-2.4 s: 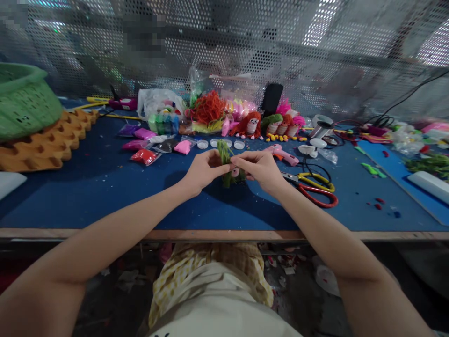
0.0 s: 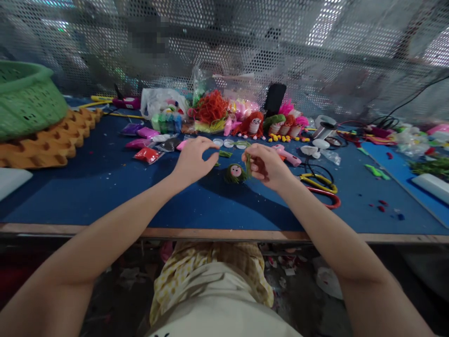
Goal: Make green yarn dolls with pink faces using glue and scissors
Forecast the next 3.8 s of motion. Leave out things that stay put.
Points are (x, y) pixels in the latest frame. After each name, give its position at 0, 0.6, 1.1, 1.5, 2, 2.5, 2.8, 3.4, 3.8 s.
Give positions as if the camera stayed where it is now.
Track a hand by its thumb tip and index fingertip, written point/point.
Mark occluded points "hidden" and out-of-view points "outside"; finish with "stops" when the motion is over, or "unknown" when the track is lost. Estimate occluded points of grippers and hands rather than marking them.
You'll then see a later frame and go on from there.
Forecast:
long bundle of green yarn: (202, 160) (185, 171) stops
thin tuft of green yarn: (248, 165) (233, 164) hidden hidden hidden (212, 165) (221, 178) (235, 177) (236, 174)
left hand: (221, 158)/(220, 155) (235, 156)/(231, 155) (216, 152)/(225, 154) (240, 172)/(240, 167) (235, 165)/(231, 168) (222, 149)/(219, 154) (235, 164)/(232, 168) (237, 175)/(234, 176) (239, 173)/(235, 176)
right hand: (243, 150)/(252, 155) (228, 171)/(235, 175) (237, 164)/(238, 172) (234, 173)/(236, 180) (235, 165)/(239, 174) (251, 137)/(248, 160) (232, 163)/(228, 161) (234, 173)/(234, 176) (236, 174)/(239, 178)

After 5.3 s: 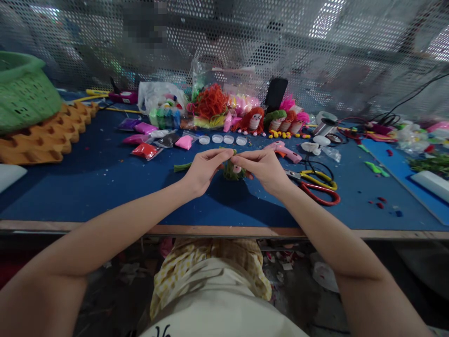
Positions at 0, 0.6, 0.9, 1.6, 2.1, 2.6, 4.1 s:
right hand: (229, 159)/(229, 163) (228, 162)/(231, 170) (227, 163)/(229, 169) (224, 164)/(227, 170) (233, 154)/(228, 163) (226, 162)/(228, 169) (235, 156)/(230, 153)

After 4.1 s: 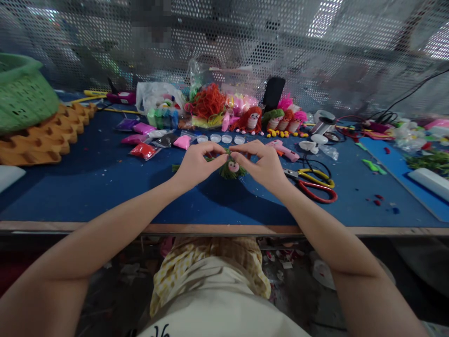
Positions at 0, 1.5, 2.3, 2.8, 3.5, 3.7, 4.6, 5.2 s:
left hand: (227, 156)/(226, 158) (237, 156)/(234, 157) (237, 156)/(238, 161) (240, 162)/(236, 164) (236, 163)/(234, 164) (236, 162)/(234, 163) (232, 176)/(229, 178) (236, 165)/(236, 167)
right hand: (232, 155)/(227, 152) (233, 151)/(234, 155) (231, 149)/(232, 153) (231, 152)/(229, 156) (230, 152)/(233, 158) (231, 150)/(233, 157) (234, 176)/(228, 163) (234, 164)/(233, 162)

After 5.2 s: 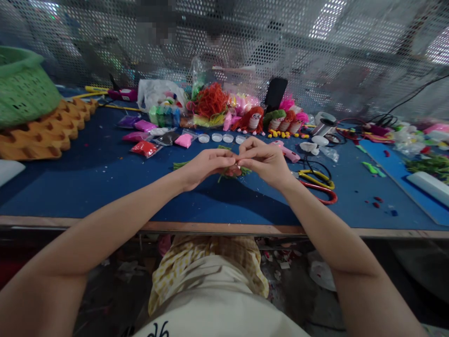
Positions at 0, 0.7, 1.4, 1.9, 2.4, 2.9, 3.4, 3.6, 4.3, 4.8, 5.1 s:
green-haired yarn doll with pink face: (234, 171) (234, 171) (241, 147) (231, 158) (227, 159) (225, 161) (228, 164) stops
pink hot glue gun: (284, 151) (284, 151) (284, 151) (284, 151) (284, 151) (275, 148) (286, 130) (292, 125) (279, 140) stops
left hand: (238, 164)/(238, 167) (226, 153)/(223, 159) (211, 136)/(208, 142) (225, 147)/(221, 155) (225, 149)/(223, 154) (222, 148)/(221, 154) (227, 149)/(226, 156) (230, 152)/(227, 158) (234, 154)/(230, 161) stops
right hand: (236, 164)/(235, 161) (240, 172)/(237, 156) (245, 154)/(242, 138) (237, 165)/(236, 152) (233, 166)/(232, 153) (276, 152)/(284, 155) (287, 137)/(290, 128) (275, 139)/(293, 117) (266, 150)/(271, 135) (269, 150)/(270, 137) (270, 150)/(274, 134)

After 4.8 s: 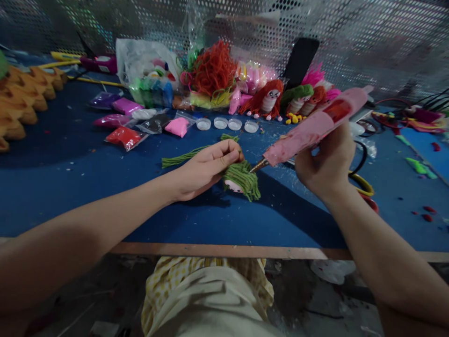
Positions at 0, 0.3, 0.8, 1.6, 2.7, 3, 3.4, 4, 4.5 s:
green-haired yarn doll with pink face: (239, 180) (239, 180) (238, 176) (239, 196) (240, 191) (240, 190) (235, 179) (237, 183) (237, 184)
pink hot glue gun: (317, 128) (321, 128) (339, 104) (292, 140) stops
thin tuft of green yarn: hidden hidden hidden hidden hidden (257, 157) (284, 158) (253, 175) (250, 178)
left hand: (245, 151)/(238, 161) (247, 150)/(238, 160) (244, 147)/(236, 158) (256, 171)/(245, 178) (257, 169)/(249, 174) (258, 164)/(253, 169) (246, 152)/(252, 153) (253, 155)/(255, 159) (253, 157)/(256, 160)
right hand: (295, 144)/(300, 124) (296, 143)/(306, 120) (308, 129)/(331, 102) (252, 173)/(246, 172) (249, 164)/(248, 167) (262, 151)/(258, 155) (282, 147)/(278, 141) (260, 177)/(253, 183) (255, 182)/(247, 183)

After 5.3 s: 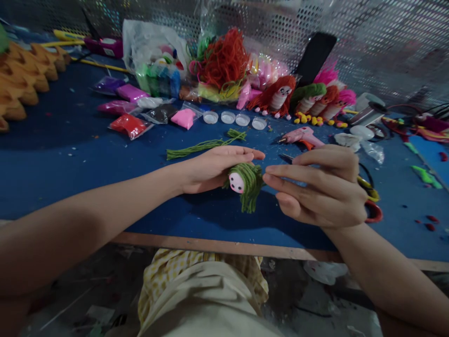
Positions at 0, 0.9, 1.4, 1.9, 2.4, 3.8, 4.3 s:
green-haired yarn doll with pink face: (243, 180) (239, 181) (241, 183) (257, 157) (254, 152) (253, 159) (249, 166)
left hand: (264, 154)/(264, 159) (262, 158)/(265, 159) (263, 167)/(266, 166) (270, 174)/(266, 146) (266, 165)/(259, 141) (269, 172)/(267, 150) (259, 159)/(259, 152)
right hand: (269, 199)/(256, 186) (263, 191)/(261, 163) (238, 198)/(242, 169) (255, 170)/(266, 148) (264, 163)/(270, 162) (271, 161)/(265, 166) (265, 166)/(260, 167)

